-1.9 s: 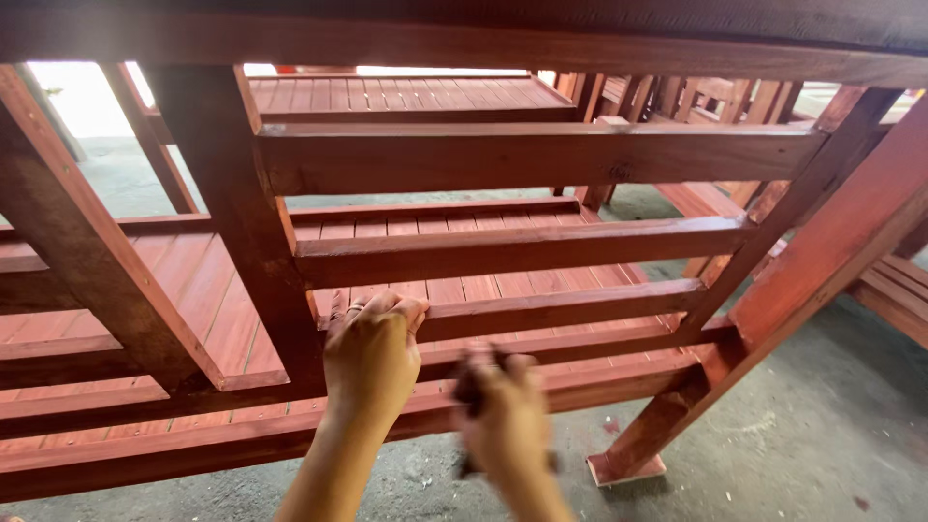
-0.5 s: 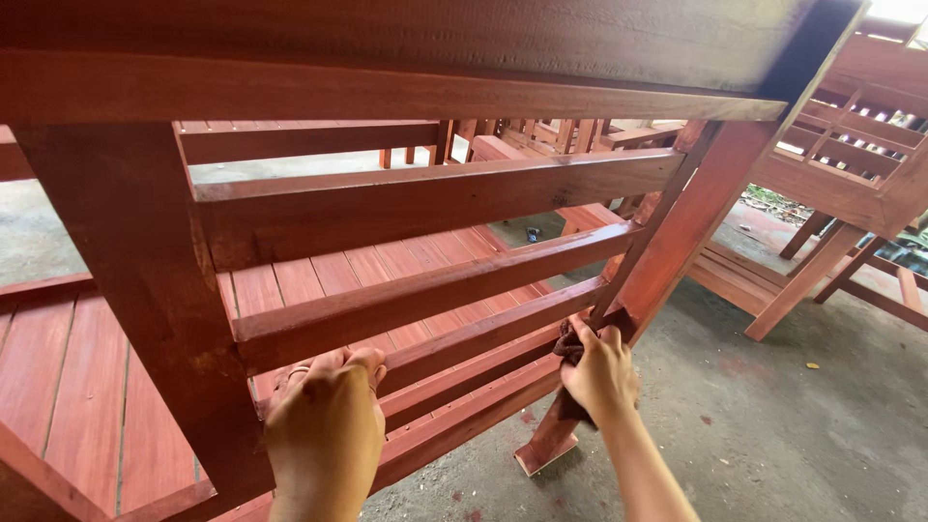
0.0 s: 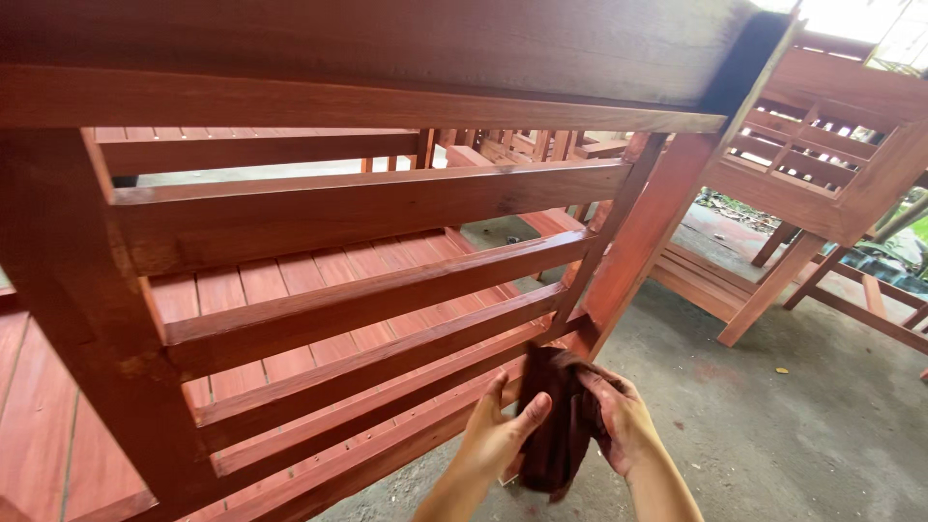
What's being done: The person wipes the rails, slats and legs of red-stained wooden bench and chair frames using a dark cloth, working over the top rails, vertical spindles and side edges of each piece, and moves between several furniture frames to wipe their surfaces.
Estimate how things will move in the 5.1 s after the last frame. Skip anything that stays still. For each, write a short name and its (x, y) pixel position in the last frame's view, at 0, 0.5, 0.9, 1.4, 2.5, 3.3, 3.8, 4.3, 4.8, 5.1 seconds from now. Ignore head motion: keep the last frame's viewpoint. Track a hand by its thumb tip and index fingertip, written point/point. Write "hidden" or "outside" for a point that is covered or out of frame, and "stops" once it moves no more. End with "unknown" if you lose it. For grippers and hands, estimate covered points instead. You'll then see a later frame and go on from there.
dark brown cloth: (558, 418) (559, 402) (586, 416) (572, 439) (590, 388) (571, 398) (581, 391) (543, 416) (613, 350) (605, 347)
left hand: (545, 397)/(510, 373) (522, 367)/(538, 380) (563, 398)/(565, 393) (551, 394)/(572, 397) (506, 399)/(497, 369) (501, 414)/(493, 385) (505, 407)/(494, 369) (491, 405)/(484, 365) (496, 344)/(485, 300) (502, 342)/(482, 303)
right hand: (584, 377)/(572, 368) (622, 360)/(614, 362) (624, 360)/(607, 354) (546, 398)/(553, 341) (562, 367)/(551, 328) (544, 376)/(535, 317) (555, 369)/(544, 327) (530, 378)/(537, 329) (589, 333)/(573, 280) (584, 315)/(571, 270)

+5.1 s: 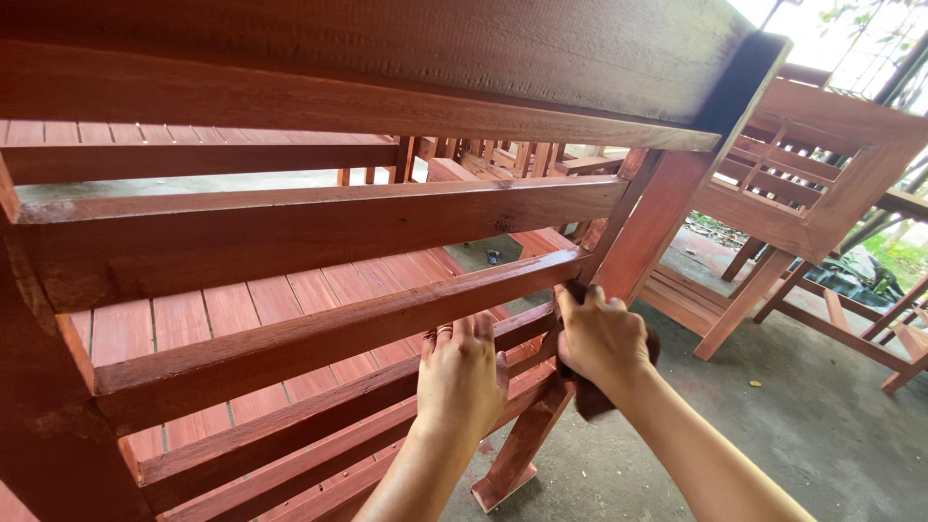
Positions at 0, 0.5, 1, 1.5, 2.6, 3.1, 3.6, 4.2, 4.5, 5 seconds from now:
dark brown cloth: (597, 362) (616, 375) (619, 374) (616, 358) (592, 382) (574, 401) (578, 400) (617, 305) (635, 314) (615, 365)
left hand: (496, 360)/(475, 319) (500, 353)/(468, 296) (499, 366)/(465, 303) (497, 371)/(467, 307) (496, 374)/(471, 317) (499, 371)/(475, 303) (495, 372)/(469, 305) (496, 377)/(473, 314) (497, 376)/(468, 312) (583, 350)/(569, 335)
right hand: (576, 330)/(562, 285) (583, 343)/(568, 291) (589, 345)/(573, 297) (579, 333)/(559, 293) (565, 355)/(560, 305) (567, 360)/(559, 308) (571, 360)/(566, 316) (601, 280)/(584, 231) (614, 295)/(596, 235) (601, 321)/(614, 256)

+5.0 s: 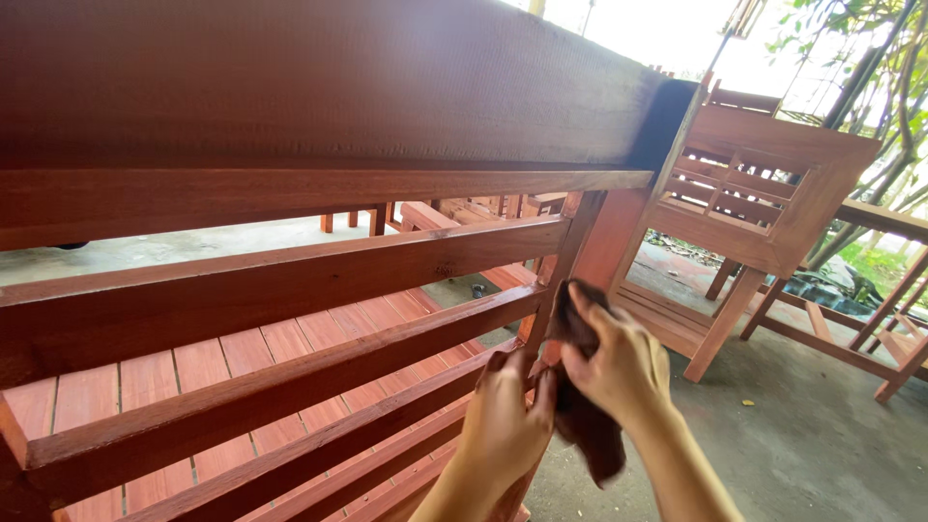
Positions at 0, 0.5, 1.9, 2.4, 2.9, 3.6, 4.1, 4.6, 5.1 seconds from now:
dark brown cloth: (583, 389) (571, 370) (590, 367) (570, 391) (605, 344) (610, 332) (612, 326) (550, 356) (295, 432)
left hand: (547, 376)/(536, 362) (535, 283)/(555, 290) (561, 291)/(545, 270) (543, 319)/(534, 318) (592, 256)/(559, 230) (598, 245)/(566, 200) (592, 231)/(573, 242) (513, 273)/(496, 257) (257, 302)/(232, 275)
right hand: (566, 347)/(572, 282) (556, 387)/(568, 301) (570, 390)/(566, 322) (553, 394)/(541, 351) (592, 362)/(587, 302) (589, 346)/(591, 287) (597, 330)/(594, 273) (530, 365)/(519, 313) (249, 470)/(248, 395)

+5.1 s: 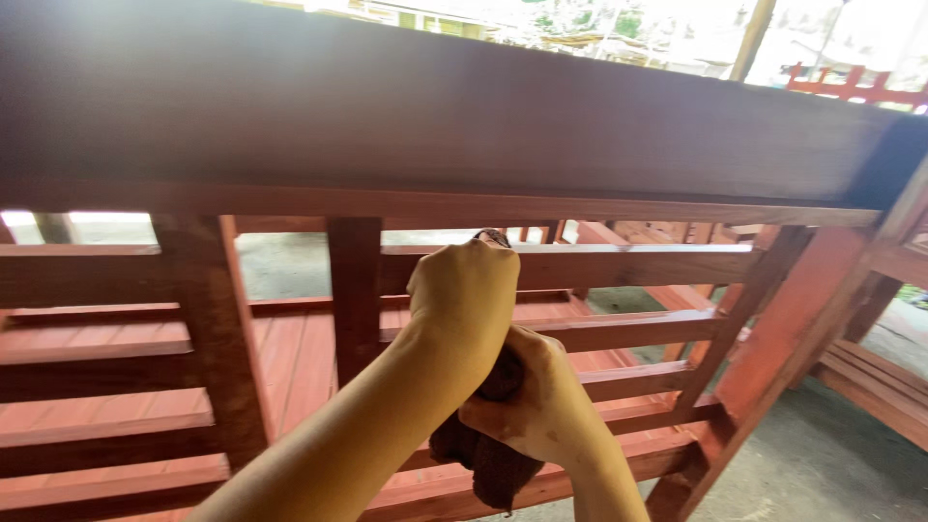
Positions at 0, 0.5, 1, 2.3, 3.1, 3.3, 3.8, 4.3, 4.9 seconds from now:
dark brown cloth: (490, 391) (400, 382) (471, 396) (398, 363) (399, 385) (414, 373) (416, 354) (449, 354) (395, 336)
left hand: (475, 294)/(464, 273) (407, 282)/(410, 265) (518, 261)/(504, 264) (360, 222)/(358, 215) (366, 230)/(358, 220) (362, 232)/(357, 222) (362, 219)/(328, 209) (338, 227)/(330, 204) (334, 230)/(319, 214)
right hand: (464, 404)/(467, 356) (372, 413)/(381, 333) (464, 362)/(505, 306) (379, 284)/(388, 258) (391, 294)/(387, 274) (392, 280)/(385, 266) (379, 282)/(398, 249) (407, 314)/(419, 285) (373, 321)/(384, 296)

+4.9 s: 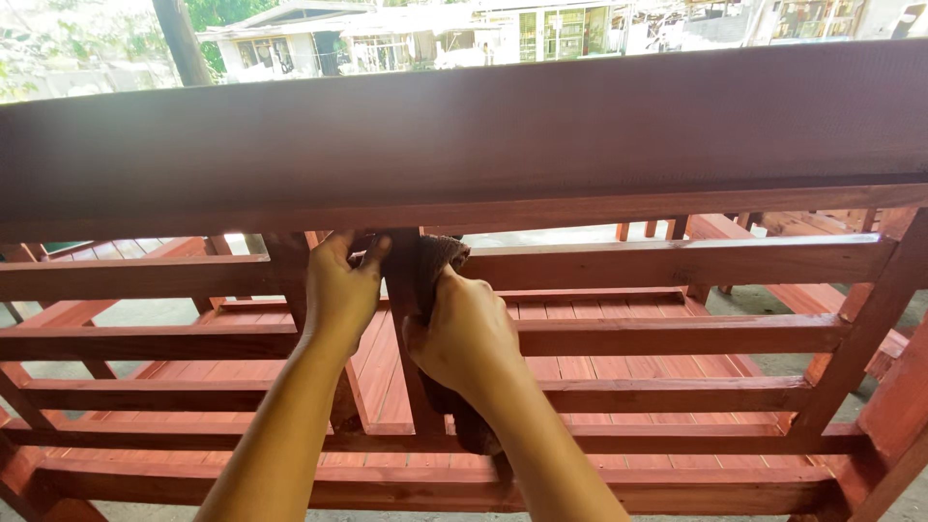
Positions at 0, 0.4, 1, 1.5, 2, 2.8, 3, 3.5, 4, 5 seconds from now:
dark brown cloth: (442, 334) (468, 408) (462, 416) (467, 396) (467, 470) (476, 456) (476, 459) outside (510, 485) (660, 505)
left hand: (390, 238)/(381, 224) (395, 319)/(398, 298) (405, 318)/(415, 301) (402, 316)/(413, 303) (410, 365)/(417, 350) (416, 367)/(410, 364) (415, 371)/(410, 363) (416, 374)/(415, 364) (416, 377)/(414, 365) (409, 386)/(404, 371)
right hand: (421, 319)/(434, 296) (451, 364)/(457, 347) (426, 366)/(449, 346) (433, 358)/(444, 334) (450, 429)/(457, 412) (466, 448)/(474, 433) (460, 428)/(468, 408) (464, 479)/(472, 462) (500, 477)/(499, 461) (684, 465)/(723, 469)

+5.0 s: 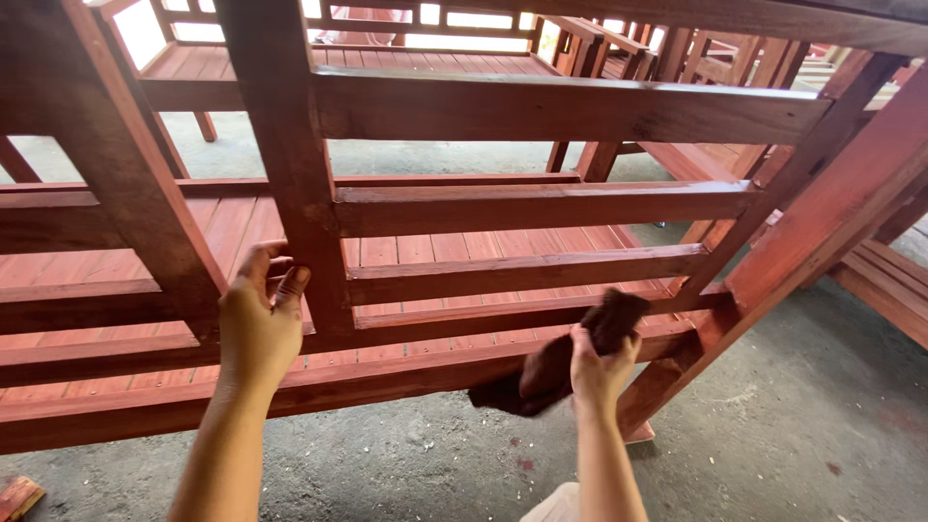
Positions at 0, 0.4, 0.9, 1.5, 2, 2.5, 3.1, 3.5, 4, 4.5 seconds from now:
dark brown cloth: (558, 362) (556, 349) (368, 364) (654, 349) (579, 353) (308, 354) (279, 334) (252, 371) (333, 377) (258, 415)
left hand: (308, 272)/(298, 255) (315, 271)/(304, 255) (306, 274)/(290, 256) (262, 288)/(246, 281) (278, 287)/(271, 287) (263, 282)/(255, 244) (47, 326)/(59, 300) (149, 285)/(139, 252) (181, 264)/(166, 265) (201, 281)/(179, 267)
right hand: (581, 327)/(610, 327) (527, 311)/(556, 314) (372, 330)/(426, 335) (698, 296)/(661, 308) (565, 309)/(606, 318) (206, 375)/(241, 334) (234, 319)/(225, 306) (259, 333)/(257, 307) (340, 357)/(343, 329) (292, 358)/(302, 337)

